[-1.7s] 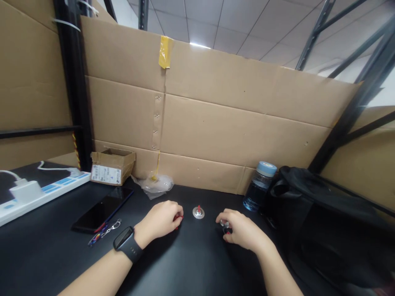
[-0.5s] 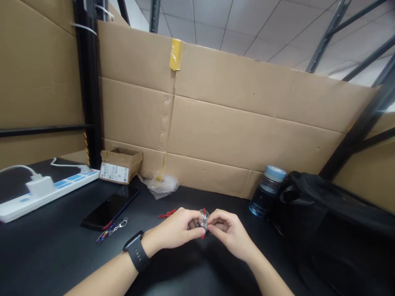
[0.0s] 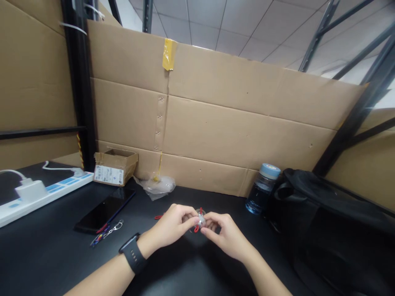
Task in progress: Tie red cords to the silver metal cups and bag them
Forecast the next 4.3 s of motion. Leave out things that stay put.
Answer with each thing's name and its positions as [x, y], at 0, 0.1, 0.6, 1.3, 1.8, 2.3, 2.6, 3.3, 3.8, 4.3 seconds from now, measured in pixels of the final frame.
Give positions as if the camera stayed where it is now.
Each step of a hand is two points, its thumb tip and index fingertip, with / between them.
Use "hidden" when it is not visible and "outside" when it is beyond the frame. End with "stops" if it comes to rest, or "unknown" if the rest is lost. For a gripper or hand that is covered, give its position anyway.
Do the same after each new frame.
silver metal cup: [201, 222] [201, 222] [201, 222] [201, 223] [197, 225] [195, 230] [196, 235] [201, 221] [198, 226] [198, 220]
left hand: [201, 219]/[200, 226] [202, 220]/[200, 226] [202, 222]/[200, 227] [202, 233]/[201, 231] [201, 249]/[201, 229] [202, 251]/[199, 235] [201, 251]/[197, 240] [204, 232]/[204, 225] [204, 243]/[202, 227] [206, 236]/[203, 224]
right hand: [201, 229]/[199, 228] [201, 229]/[200, 231] [202, 230]/[203, 232] [202, 227]/[202, 236] [201, 225]/[201, 233] [201, 230]/[203, 238] [200, 237]/[202, 245] [204, 222]/[204, 230] [203, 223]/[203, 231] [204, 219]/[202, 223]

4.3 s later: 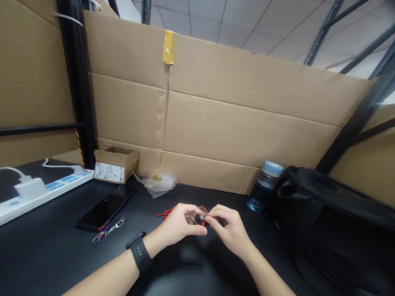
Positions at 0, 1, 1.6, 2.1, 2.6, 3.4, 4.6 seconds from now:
silver metal cup: [200, 219] [197, 234] [198, 237] [197, 238] [201, 231] [201, 217] [205, 219]
red cord loop: [203, 223] [204, 239] [204, 239] [203, 242] hidden hidden hidden
left hand: [208, 235]/[205, 222] [202, 234]/[200, 233] [205, 240]/[201, 232] [207, 239]/[203, 234] [199, 230]/[202, 232] [202, 227]/[207, 207] [206, 220]/[208, 206]
right hand: [206, 218]/[204, 221] [204, 230]/[202, 233] [201, 232]/[201, 235] [200, 235]/[202, 239] [205, 220]/[206, 228] [201, 226]/[201, 213] [209, 229]/[201, 213]

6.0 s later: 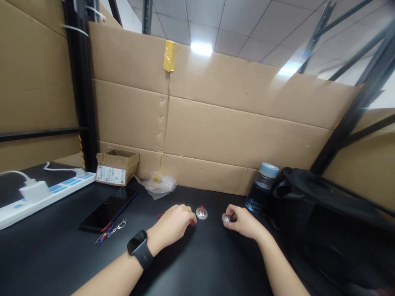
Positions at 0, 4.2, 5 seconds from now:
left hand: [187, 220]/[194, 226] [169, 271]/[181, 270] [186, 230]/[188, 221]
right hand: [227, 225]/[229, 219] [238, 287]/[230, 277] [219, 213]/[217, 211]

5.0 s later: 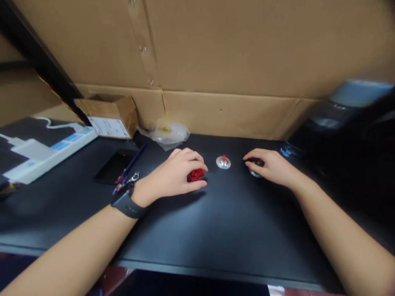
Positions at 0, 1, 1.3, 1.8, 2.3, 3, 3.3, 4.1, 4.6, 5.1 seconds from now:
silver metal cup: [255, 168] [257, 168] [257, 164] [251, 154] [228, 151] [227, 166] [227, 163] [228, 165] stops
red cord loop: hidden hidden hidden hidden [220, 149] [220, 163] stops
left hand: [208, 184]/[209, 174] [206, 180]/[205, 179] [207, 179]/[206, 181] [210, 169]/[208, 172] [221, 153]/[223, 150] [224, 164]/[225, 167] [225, 166]/[225, 169] [223, 167]/[223, 170] [225, 168]/[226, 170] [227, 166]/[228, 170]
right hand: [250, 164]/[246, 162] [258, 174]/[252, 164] [258, 168]/[253, 160] [249, 160]/[248, 150] [231, 152]/[234, 147] [225, 177]/[228, 163] [226, 175]/[231, 157] [225, 174]/[226, 157] [227, 171]/[234, 161] [230, 165]/[228, 162]

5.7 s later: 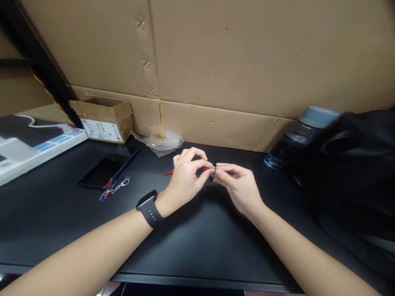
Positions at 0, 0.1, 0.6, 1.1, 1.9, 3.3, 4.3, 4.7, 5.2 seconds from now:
silver metal cup: [214, 172] [217, 168] [216, 168] [214, 170] [214, 169] [215, 166] [209, 174] [212, 180] [210, 183]
red cord loop: [207, 169] [208, 168] [206, 167] [207, 169] [208, 167] [207, 167] [215, 175] [215, 174] [211, 176]
left hand: [212, 168]/[213, 170] [211, 167]/[213, 169] [211, 166]/[213, 168] [210, 168]/[211, 171] [215, 169]/[214, 173] [210, 168]/[210, 162] [215, 178]/[218, 170] [206, 175]/[206, 173] [195, 173]/[193, 176]
right hand: [217, 172]/[217, 169] [215, 173]/[214, 171] [217, 173]/[217, 165] [216, 172]/[214, 166] [219, 172]/[218, 168] [216, 173]/[217, 165] [220, 173]/[218, 174] [217, 175]/[217, 177] [230, 180]/[225, 172]

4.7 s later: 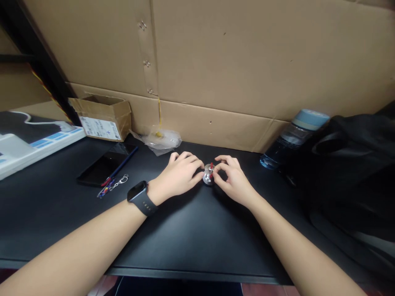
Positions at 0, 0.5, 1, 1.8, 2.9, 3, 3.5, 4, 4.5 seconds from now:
silver metal cup: hidden hidden [239, 173] [223, 165] [215, 170] stops
red cord loop: hidden hidden [197, 172] [208, 162] [209, 168] [209, 169] [210, 178] stops
left hand: [203, 173]/[203, 172] [192, 171]/[190, 174] [197, 169]/[194, 173] [206, 162]/[206, 165] [210, 170]/[211, 171] [210, 170]/[211, 171] [211, 171]/[210, 174] stops
right hand: [214, 173]/[214, 175] [227, 179]/[221, 171] [236, 180]/[234, 170] [219, 175]/[221, 158] [210, 184]/[220, 169] [209, 183]/[218, 172] [212, 174]/[216, 174] [215, 173]/[213, 173] [214, 173]/[212, 174]

